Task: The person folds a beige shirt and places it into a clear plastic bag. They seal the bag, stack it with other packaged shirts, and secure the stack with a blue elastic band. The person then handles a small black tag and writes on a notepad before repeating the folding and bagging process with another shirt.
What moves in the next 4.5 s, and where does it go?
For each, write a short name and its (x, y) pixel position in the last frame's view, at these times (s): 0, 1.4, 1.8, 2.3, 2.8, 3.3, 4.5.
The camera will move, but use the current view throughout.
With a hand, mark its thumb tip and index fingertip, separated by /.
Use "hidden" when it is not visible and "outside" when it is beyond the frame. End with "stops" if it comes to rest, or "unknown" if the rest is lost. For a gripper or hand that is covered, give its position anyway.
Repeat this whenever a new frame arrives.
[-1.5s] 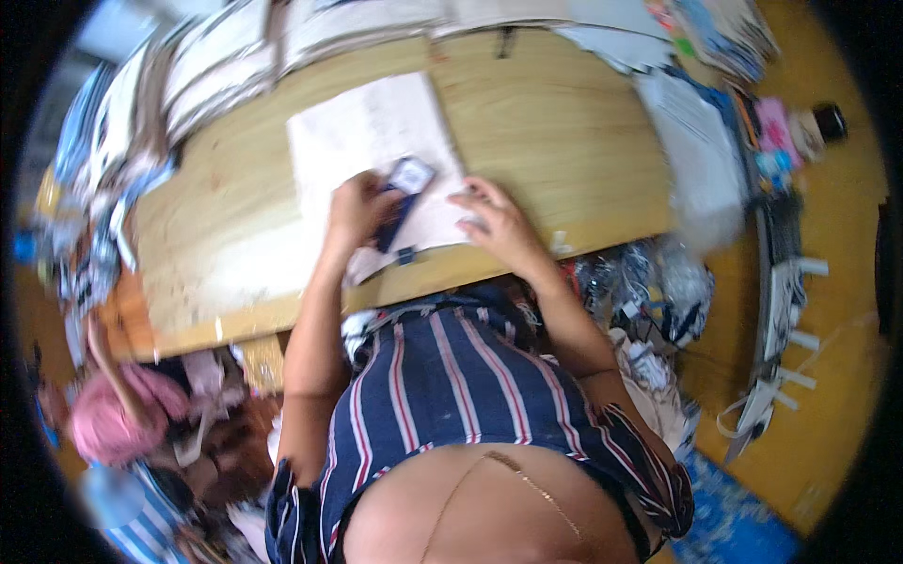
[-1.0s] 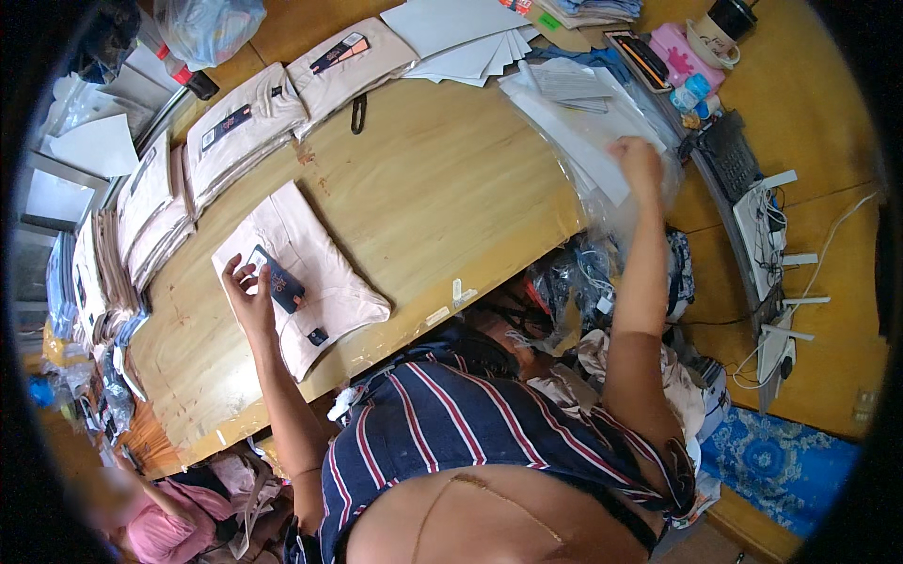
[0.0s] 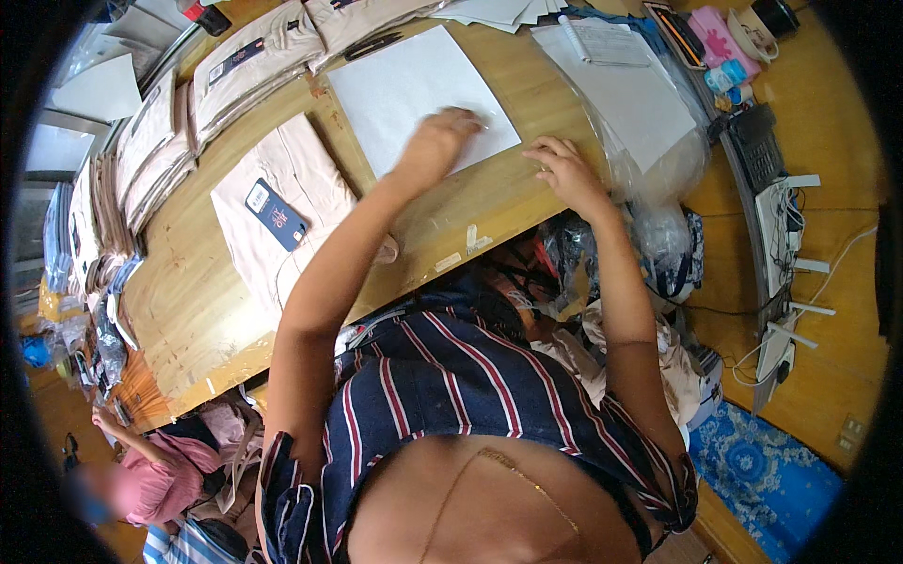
clear plastic bag: (430, 120) (429, 132) (421, 118) (413, 122) (420, 127) (424, 125) (469, 161)
white paper sheet: (420, 102) (412, 109) (414, 101) (410, 104) (410, 106) hidden (464, 156)
left hand: (462, 140)/(479, 123) (474, 173)/(487, 144) (489, 173)/(498, 143) (491, 169)/(500, 142) (483, 171)/(491, 139) unknown
right hand: (541, 177)/(531, 151) (536, 201)/(537, 178) (505, 191)/(498, 180) (477, 201)/(478, 184) (472, 219)/(471, 200) (471, 210)/(471, 201) (577, 244)/(586, 223)

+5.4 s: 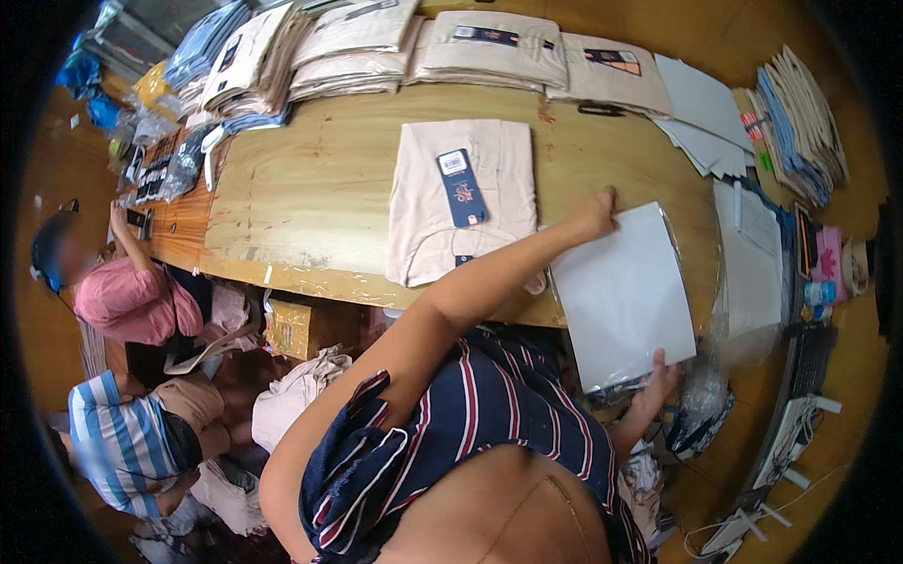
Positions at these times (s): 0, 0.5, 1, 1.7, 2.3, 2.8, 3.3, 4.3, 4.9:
clear plastic bag: (621, 299) (385, 195) (342, 211) (310, 250) (317, 216) (276, 170) (464, 54) (464, 120) (466, 122)
white paper sheet: (622, 299) (684, 242) (666, 210) stops
left hand: (615, 227)/(611, 203) (315, 228)/(300, 213) (320, 279)/(315, 260) (244, 235)/(221, 234) (283, 166)/(280, 150) (205, 136)/(237, 96) (392, 96)/(387, 90) (399, 188)/(400, 183) (401, 175)/(403, 171)
right hand: (662, 352)/(666, 347) (714, 291)/(738, 296) (372, 221)/(374, 170) (355, 174)/(356, 162) (370, 200)/(357, 199) (317, 151)/(325, 134) (530, 95)/(525, 83) (542, 178)/(545, 175) (543, 156)/(539, 155)

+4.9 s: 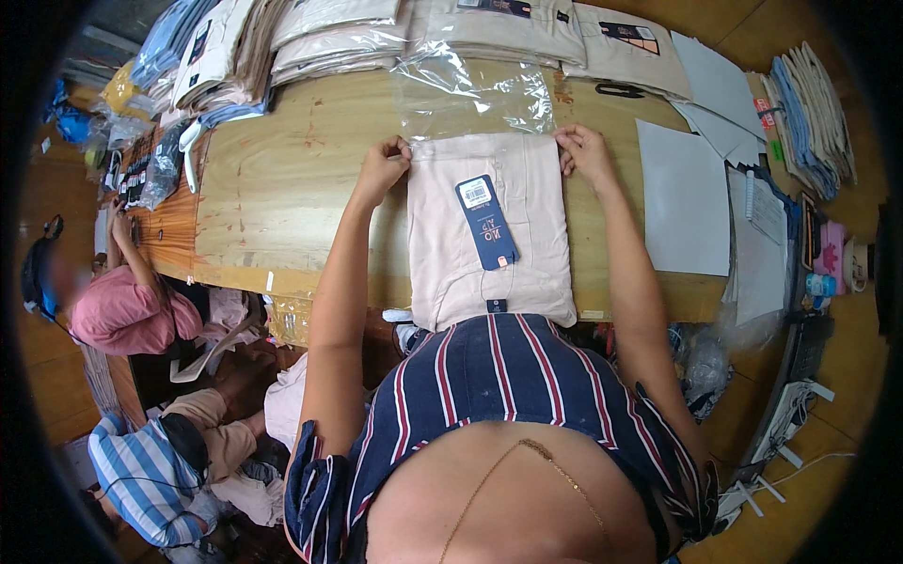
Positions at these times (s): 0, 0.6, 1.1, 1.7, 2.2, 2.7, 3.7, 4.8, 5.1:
folded beige shirt with navy tag: (490, 230) (490, 230) (397, 171) (450, 243) (447, 237) (443, 237) (446, 237) (456, 238) (472, 216)
clear plastic bag: (476, 102) (473, 172) (413, 190) (468, 235) (467, 228) (454, 234) (458, 233) (473, 231) (480, 214)
left hand: (406, 162)/(408, 158) (404, 271)/(402, 272) (396, 300)/(402, 300) (480, 165)/(467, 134) (484, 215)/(472, 174) (488, 228)/(482, 185) (494, 235)/(496, 199) (506, 171)/(488, 145) (502, 131)/(503, 106)
right hand: (559, 137)/(554, 136) (566, 253)/(564, 254) (542, 200)/(536, 193) (540, 289)/(538, 267) (596, 195)/(587, 184) (513, 191)/(516, 182) (520, 222)/(528, 205) (636, 196)/(636, 188) (571, 277)/(568, 230)

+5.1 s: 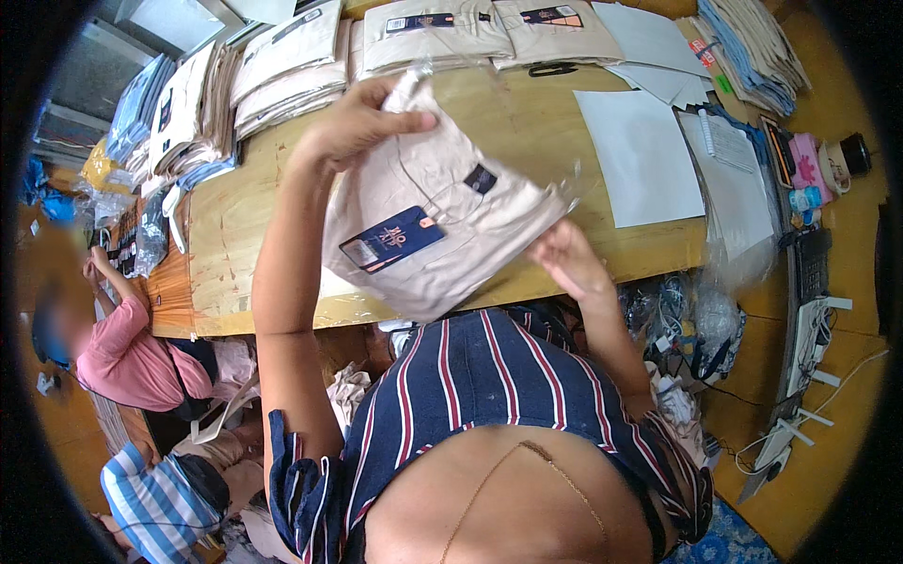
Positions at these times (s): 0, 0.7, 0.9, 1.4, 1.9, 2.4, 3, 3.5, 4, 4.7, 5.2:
folded beige shirt with navy tag: (430, 211) (485, 177) (487, 179) (483, 180) (477, 179) (470, 174) stops
clear plastic bag: (435, 206) (488, 191) (490, 194) (483, 183) (477, 179) (470, 174) stops
left hand: (433, 123)/(433, 104) (445, 281)/(445, 275) (442, 286)/(442, 279) (421, 222)/(423, 238) (419, 212)/(418, 221) (406, 183)/(412, 201) (507, 166)/(493, 170) (497, 161)/(491, 157) (494, 146)/(487, 148) (514, 157)/(509, 152) (516, 141)/(509, 139)
right hand: (538, 246)/(527, 205) (564, 262)/(556, 255) (569, 269)/(567, 264) (563, 200)/(569, 206) (555, 175)/(553, 186) (553, 158)/(546, 166) (555, 153)/(551, 159) (499, 234)/(489, 199) (535, 179)/(559, 148) (524, 181)/(533, 174) (526, 148)/(531, 150)

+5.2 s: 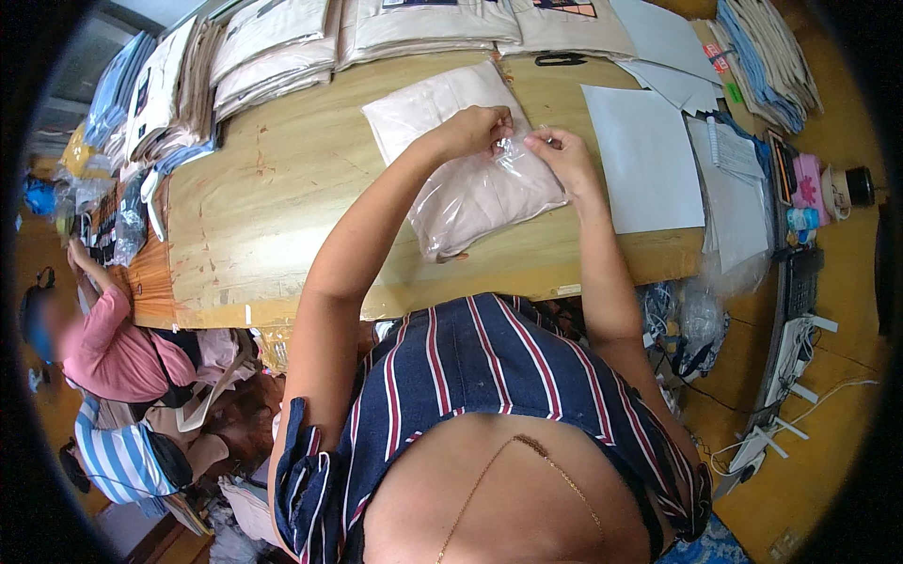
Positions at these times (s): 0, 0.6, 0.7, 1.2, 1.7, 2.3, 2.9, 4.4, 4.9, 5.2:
folded beige shirt with navy tag: (463, 161) (456, 155) (451, 154) (466, 141) (468, 133) (465, 133) (448, 142) (457, 204) (458, 214) (444, 211)
clear plastic bag: (463, 161) (456, 155) (451, 154) (466, 141) (468, 133) (465, 133) (448, 142) (457, 204) (458, 214) (444, 211)
left hand: (515, 134)/(507, 131) (405, 167)/(409, 182) (400, 166)/(406, 181) (418, 151)/(425, 183) (423, 150)/(415, 156) (455, 180)/(432, 146) (378, 203)/(373, 187) (459, 189)/(442, 159) (401, 170)/(370, 148) (369, 158)/(340, 146)
right hand: (524, 142)/(529, 144) (535, 121)/(531, 127) (532, 121)/(531, 124) (541, 112)/(547, 115) (541, 108)/(547, 109) (527, 141)/(530, 107) (571, 163)/(571, 140) (466, 171)/(469, 142) (490, 146)/(508, 122) (496, 147)/(504, 118)

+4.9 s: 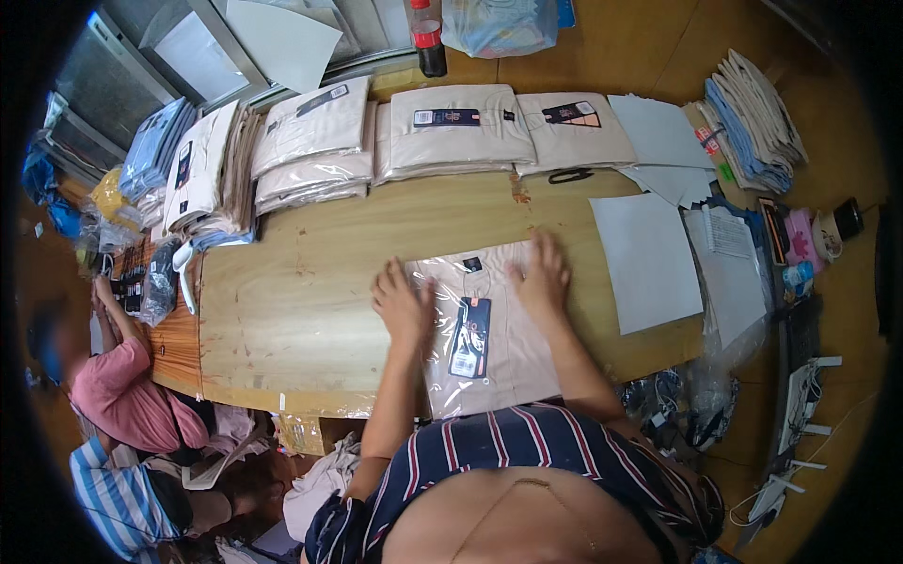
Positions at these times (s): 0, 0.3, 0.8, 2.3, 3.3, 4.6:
folded beige shirt with navy tag: (487, 327) (475, 324) (441, 322) hidden hidden hidden
clear plastic bag: (487, 327) (475, 324) (441, 322) hidden hidden hidden
bagged beige shirt: (313, 123) (313, 123) (307, 122) (361, 221) (641, 298) (633, 314)
stack of bagged beige shirts: (313, 179) (313, 179) (313, 179) (313, 179) (322, 165) (445, 335)
left hand: (437, 285)/(408, 262) (409, 273)/(382, 259) (309, 129)/(305, 136) (388, 249)/(387, 242) (278, 186)/(277, 173) (376, 326)/(363, 307)
right hand: (516, 264)/(532, 241) (522, 267)/(530, 239) (478, 288)/(481, 259) (392, 226)/(394, 212) (692, 333)/(679, 314) (675, 319)/(669, 287)

